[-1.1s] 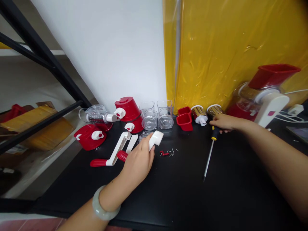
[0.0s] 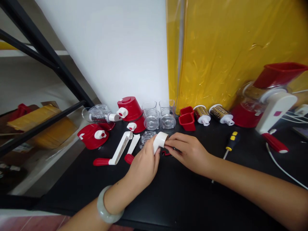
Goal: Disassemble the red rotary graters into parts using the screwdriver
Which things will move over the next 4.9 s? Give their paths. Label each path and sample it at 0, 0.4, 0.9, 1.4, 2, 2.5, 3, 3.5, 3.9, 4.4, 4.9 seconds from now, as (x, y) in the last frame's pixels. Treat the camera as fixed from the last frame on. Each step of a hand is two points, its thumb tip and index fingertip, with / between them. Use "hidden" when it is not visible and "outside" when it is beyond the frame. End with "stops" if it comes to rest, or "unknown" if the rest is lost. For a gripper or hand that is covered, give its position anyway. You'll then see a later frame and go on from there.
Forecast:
white crank handle with red grip: (156, 146) (157, 146) (157, 146) (157, 146) (158, 146) (154, 145) (147, 141) (150, 141) (156, 144) (164, 154) (173, 164)
left hand: (158, 149)/(158, 136) (159, 151)/(160, 137) (159, 151)/(159, 136) (158, 151)/(159, 136) (160, 152)/(159, 136) (156, 148)/(154, 133) (152, 144)/(151, 130) (150, 144)/(153, 131) (160, 152)/(159, 130) (166, 162)/(168, 148) (165, 164)/(171, 154)
right hand: (168, 147)/(164, 146) (169, 148)/(165, 146) (170, 148)/(166, 147) (168, 147)/(165, 147) (169, 148)/(168, 149) (172, 143)/(174, 148) outside/(132, 228) (174, 159)/(168, 158) (161, 142)/(163, 150) (170, 152)/(173, 162) (187, 160)/(187, 171)

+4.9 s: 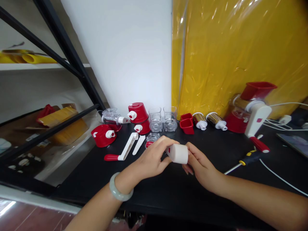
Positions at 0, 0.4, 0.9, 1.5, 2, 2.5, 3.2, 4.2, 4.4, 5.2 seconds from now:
white crank handle with red grip: (176, 153) (154, 135) (147, 147) (125, 145) (133, 141) (146, 145) (165, 160) (166, 165) (166, 164) (168, 159)
flat white crank cover plate: hidden (191, 147) (170, 142) (138, 145) (140, 145) (141, 144) stops
small red crank latch: (169, 150) (152, 133) (148, 142) (127, 140) (135, 137) (148, 131) hidden hidden hidden hidden
left hand: (170, 154)/(175, 145) (156, 136)/(156, 125) (164, 150)/(156, 134) (134, 144)/(131, 136) (136, 147)/(134, 140) (157, 137)/(152, 130) (171, 161)/(168, 137) (172, 165)/(169, 141) (172, 165)/(169, 141) (176, 158)/(173, 142)
right hand: (187, 149)/(187, 160) (198, 140)/(196, 154) (178, 133)/(177, 139) (167, 135)/(168, 137) (178, 138)/(178, 142) (179, 138)/(176, 137) (171, 151)/(168, 151) (171, 158)/(174, 160) (171, 157)/(172, 158) (174, 152)/(171, 153)

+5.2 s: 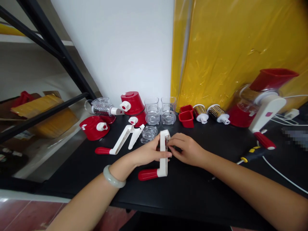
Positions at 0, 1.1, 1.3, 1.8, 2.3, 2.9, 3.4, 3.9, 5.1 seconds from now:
white crank handle with red grip: (163, 156) (166, 154) (167, 154) (169, 151) (169, 151) (163, 146) (167, 155) (168, 156) (167, 151)
left hand: (172, 156)/(170, 137) (172, 144)/(170, 134) (172, 146)/(169, 134) (167, 139)/(168, 130) (168, 139)/(167, 129) (160, 134)/(163, 131) (167, 141)/(171, 139) (171, 146)/(175, 143) (169, 163)/(171, 147)
right hand: (170, 148)/(168, 149) (171, 147)/(173, 151) (171, 148)/(174, 151) (170, 144)/(172, 147) (169, 145)/(170, 149) (179, 146)/(179, 146) (171, 142)/(171, 140) (172, 144)/(169, 130) (171, 140)/(168, 130)

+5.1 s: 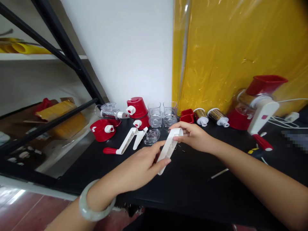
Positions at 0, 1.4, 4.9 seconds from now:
white crank handle with red grip: (168, 150) (126, 138) (126, 142)
assembled red rotary grater: (251, 108) (251, 108) (239, 142)
red food pusher: (266, 84) (266, 84) (230, 107)
left hand: (170, 159)/(172, 146) (131, 139)/(126, 134) (250, 151)/(221, 117)
right hand: (172, 140)/(169, 132) (261, 157)/(244, 153) (213, 113)/(224, 108)

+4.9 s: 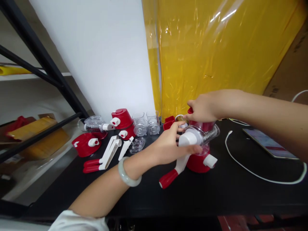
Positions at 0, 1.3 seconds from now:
assembled red rotary grater: (198, 142) (188, 148)
red food pusher: (194, 114) (187, 88)
left hand: (201, 149)/(187, 123) (177, 157)/(170, 134)
right hand: (180, 121)/(190, 116) (185, 88)/(182, 77)

